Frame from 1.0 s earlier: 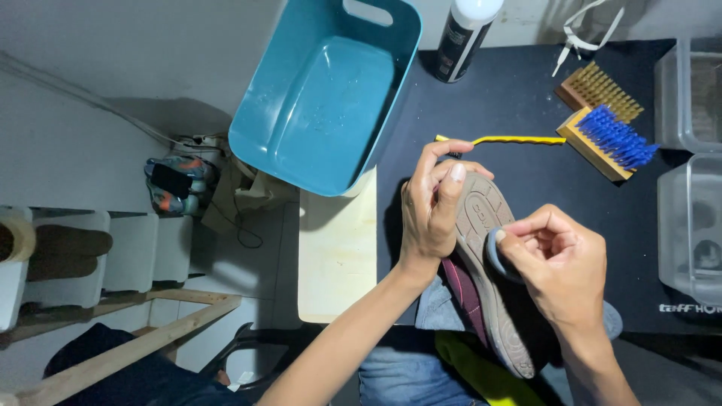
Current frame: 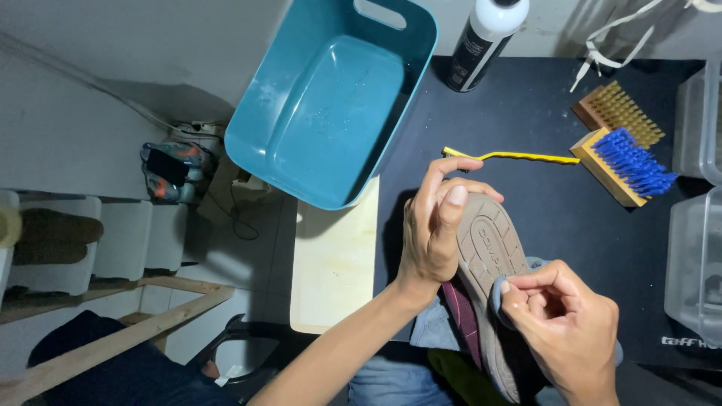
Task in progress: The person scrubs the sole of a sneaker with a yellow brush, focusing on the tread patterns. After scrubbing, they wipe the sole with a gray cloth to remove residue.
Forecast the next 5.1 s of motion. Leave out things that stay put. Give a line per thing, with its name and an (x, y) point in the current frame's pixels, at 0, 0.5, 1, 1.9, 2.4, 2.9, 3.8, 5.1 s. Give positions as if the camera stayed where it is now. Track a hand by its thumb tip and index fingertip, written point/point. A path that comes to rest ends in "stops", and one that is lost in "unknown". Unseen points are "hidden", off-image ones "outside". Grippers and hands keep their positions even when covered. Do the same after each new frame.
maroon sneaker with tan sole: (487, 288) (492, 284) (486, 278) (493, 292) (490, 295) (488, 290) (482, 290) (503, 315)
gray cloth: (508, 295) (547, 291) (552, 296) (552, 300) (541, 287) (557, 326) (553, 323) (559, 271)
left hand: (461, 190)/(478, 172) (422, 215)/(473, 176) (410, 224)/(459, 162) (420, 218)/(472, 176) (425, 209)/(482, 199) (434, 202)/(466, 169) (432, 204)/(461, 170) (430, 209)/(485, 199)
right hand: (510, 289)/(513, 294) (506, 314)/(511, 317) (506, 306)/(509, 308) (515, 329)/(514, 322) (529, 321)/(528, 318) (508, 366)/(509, 381) (499, 365)/(506, 374) (590, 269)/(599, 269)

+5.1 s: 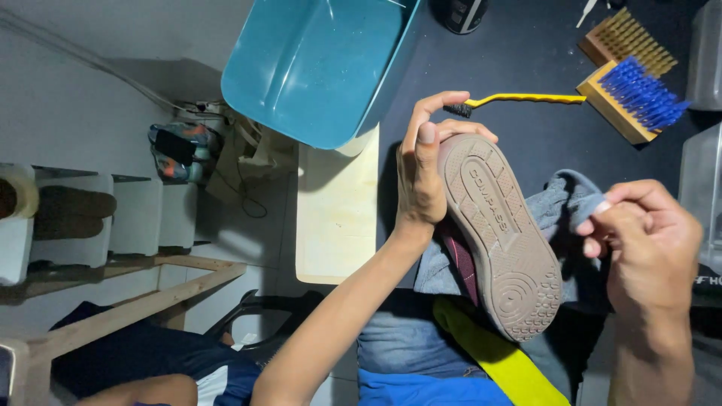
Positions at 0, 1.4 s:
gray cloth: (562, 209) (581, 268)
right hand: (593, 204)/(603, 202) (606, 315)/(602, 307)

